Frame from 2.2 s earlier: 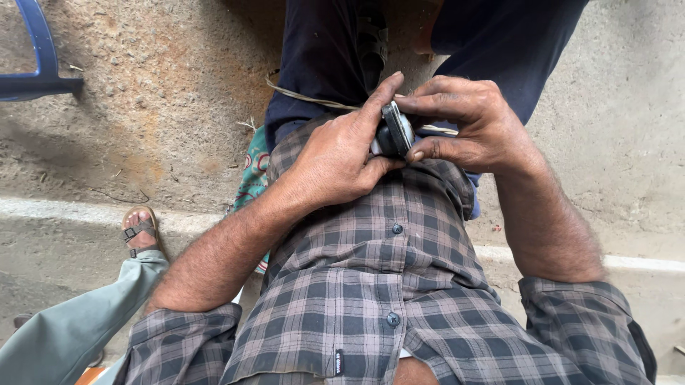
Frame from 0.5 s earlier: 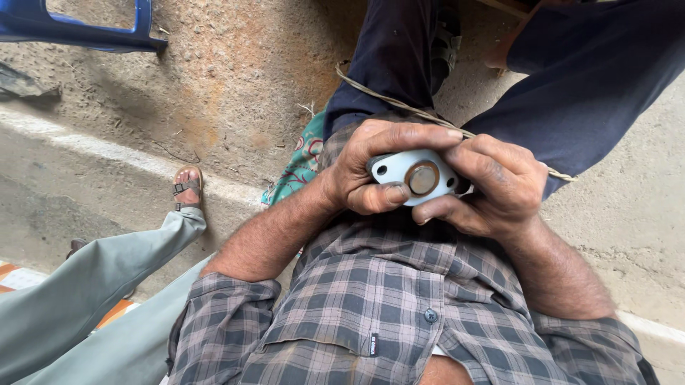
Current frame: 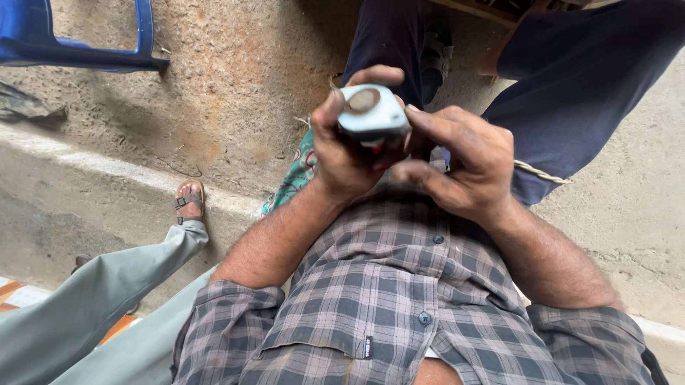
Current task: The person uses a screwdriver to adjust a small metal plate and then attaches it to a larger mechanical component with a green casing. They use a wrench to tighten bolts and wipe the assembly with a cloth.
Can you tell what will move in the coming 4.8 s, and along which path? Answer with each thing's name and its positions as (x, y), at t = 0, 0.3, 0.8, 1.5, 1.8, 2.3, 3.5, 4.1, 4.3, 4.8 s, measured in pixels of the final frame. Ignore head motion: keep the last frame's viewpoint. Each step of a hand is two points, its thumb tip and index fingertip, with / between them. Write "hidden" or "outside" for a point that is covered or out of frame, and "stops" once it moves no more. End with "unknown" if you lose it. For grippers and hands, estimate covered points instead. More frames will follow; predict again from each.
black oval flange with pale plate and orange nozzle: (372, 115) (371, 107) (377, 110) (382, 102) (397, 86) (397, 24) outside outside outside outside
left hand: (332, 94)/(395, 82) (324, 78)/(390, 76) (328, 81)/(393, 79) (363, 81)/(396, 73) (378, 80)/(397, 38) outside outside outside outside outside
right hand: (397, 178)/(413, 115) (392, 128)/(409, 88) (394, 128)/(411, 90) (402, 126)/(421, 98) (417, 113)/(438, 70) outside outside outside outside outside

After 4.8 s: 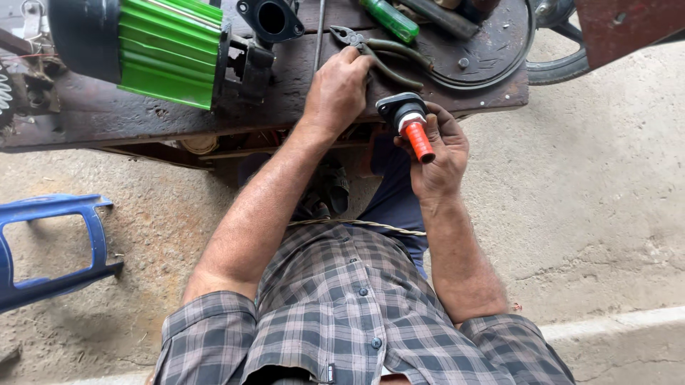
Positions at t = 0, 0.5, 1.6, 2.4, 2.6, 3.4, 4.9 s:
black oval flange with pale plate and orange nozzle: (410, 120) (392, 104) (351, 141) (326, 165) (321, 144) outside (270, 14)
small metal bolt: (368, 81) (373, 97) hidden (312, 127) (300, 106) hidden outside
left hand: (365, 73)/(371, 60) (366, 114)/(365, 102) (325, 139)/(316, 113) (298, 150)/(295, 135) (289, 122)/(287, 106) outside (237, 3)/outside
right hand: (433, 117)/(425, 107) (419, 106)/(411, 93) (376, 135)/(373, 114) (352, 167)/(365, 145) (347, 135)/(351, 119) outside/(309, 3) (291, 33)/(286, 24)

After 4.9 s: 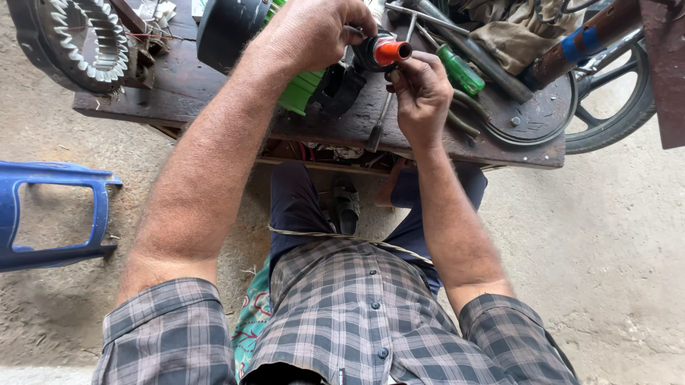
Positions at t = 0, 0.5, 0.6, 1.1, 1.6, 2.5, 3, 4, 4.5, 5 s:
black oval flange with pale plate and orange nozzle: (383, 51) (387, 51) (388, 50) (396, 41) (392, 46) stops
left hand: (358, 36)/(374, 30) (368, 39)/(370, 21) (365, 41)/(371, 27) (373, 36)/(382, 15) (371, 37)/(380, 2) (369, 35)/(379, 22) (369, 51)/(370, 19) (376, 78)/(398, 26) (379, 77)/(397, 26) (399, 67)/(402, 38)
right hand: (394, 70)/(394, 63) (394, 64)/(404, 59) (398, 65)/(403, 57) (399, 60)/(411, 47) (401, 62)/(411, 56) (372, 71)/(399, 25) (369, 69)/(398, 25) (406, 67)/(406, 52) (395, 64)/(408, 56) (399, 68)/(404, 59)

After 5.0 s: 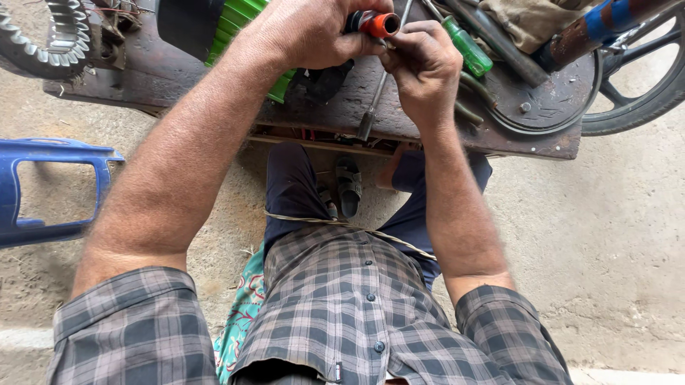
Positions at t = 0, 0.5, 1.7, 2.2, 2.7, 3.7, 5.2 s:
left hand: (382, 50)/(386, 16) (382, 51)/(385, 7) (385, 48)/(380, 8) (387, 48)/(387, 3) (368, 40)/(386, 7) (357, 38)/(377, 5) (370, 42)/(377, 2)
right hand: (384, 51)/(388, 42) (382, 44)/(391, 39) (383, 45)/(397, 30) (384, 50)/(396, 31) (384, 51)/(386, 33) (366, 53)/(379, 28) (371, 48)/(383, 32)

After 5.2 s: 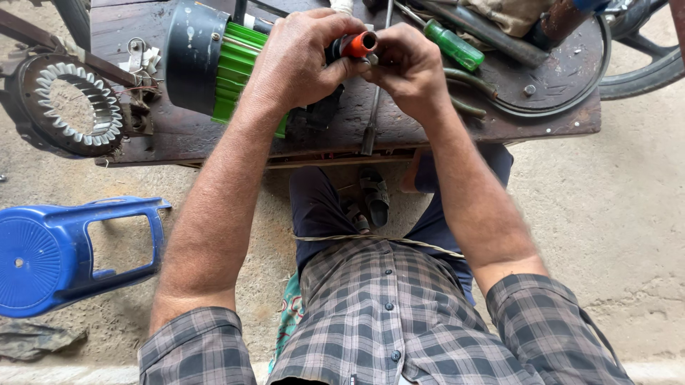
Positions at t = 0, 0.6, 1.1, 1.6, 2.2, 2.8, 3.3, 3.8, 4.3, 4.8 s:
T-handle socket wrench: (377, 98) (377, 98) (377, 98) (377, 98) (377, 98) (377, 98) (377, 98) (377, 98) (382, 75) (399, 62)
left hand: (360, 64)/(359, 27) (360, 64)/outside (359, 63)/outside (344, 73)/(343, 22) (335, 49)/(339, 34) (333, 52)/(333, 25) (336, 48)/(335, 30) (334, 45)/(337, 28) (332, 49)/(330, 22) (330, 49)/(328, 30)
right hand: (363, 69)/(371, 53) (368, 64)/(376, 53) (367, 71)/(375, 52) (377, 78)/(383, 55) (379, 66)/(380, 56) (374, 65)/(379, 57) (377, 69)/(383, 51) (371, 63)/(378, 47) outside outside

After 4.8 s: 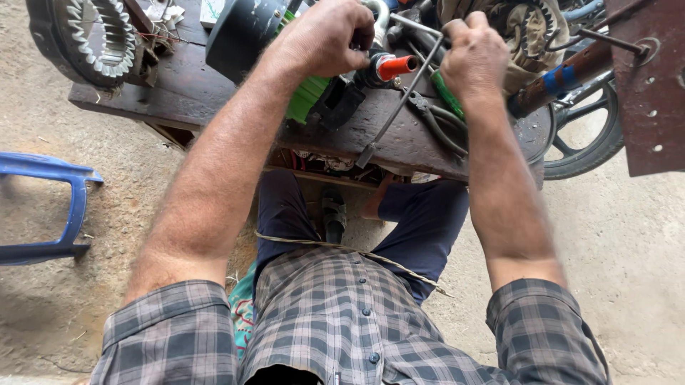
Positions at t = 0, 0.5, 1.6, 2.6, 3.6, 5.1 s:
T-handle socket wrench: (410, 91) (439, 105) (516, 56) (503, 48) (473, 62) (450, 132)
left hand: (361, 61)/(364, 44) (358, 62)/(372, 48) (510, 68)/(490, 47) (472, 67)/(459, 56) (464, 78)/(448, 67) (360, 107)/(360, 27)
right hand: (458, 41)/(448, 31) (486, 122)/(475, 104) (596, 64)/(596, 37) (574, 26)/(579, 58) (488, 48)/(508, 48) (476, 165)/(507, 139)

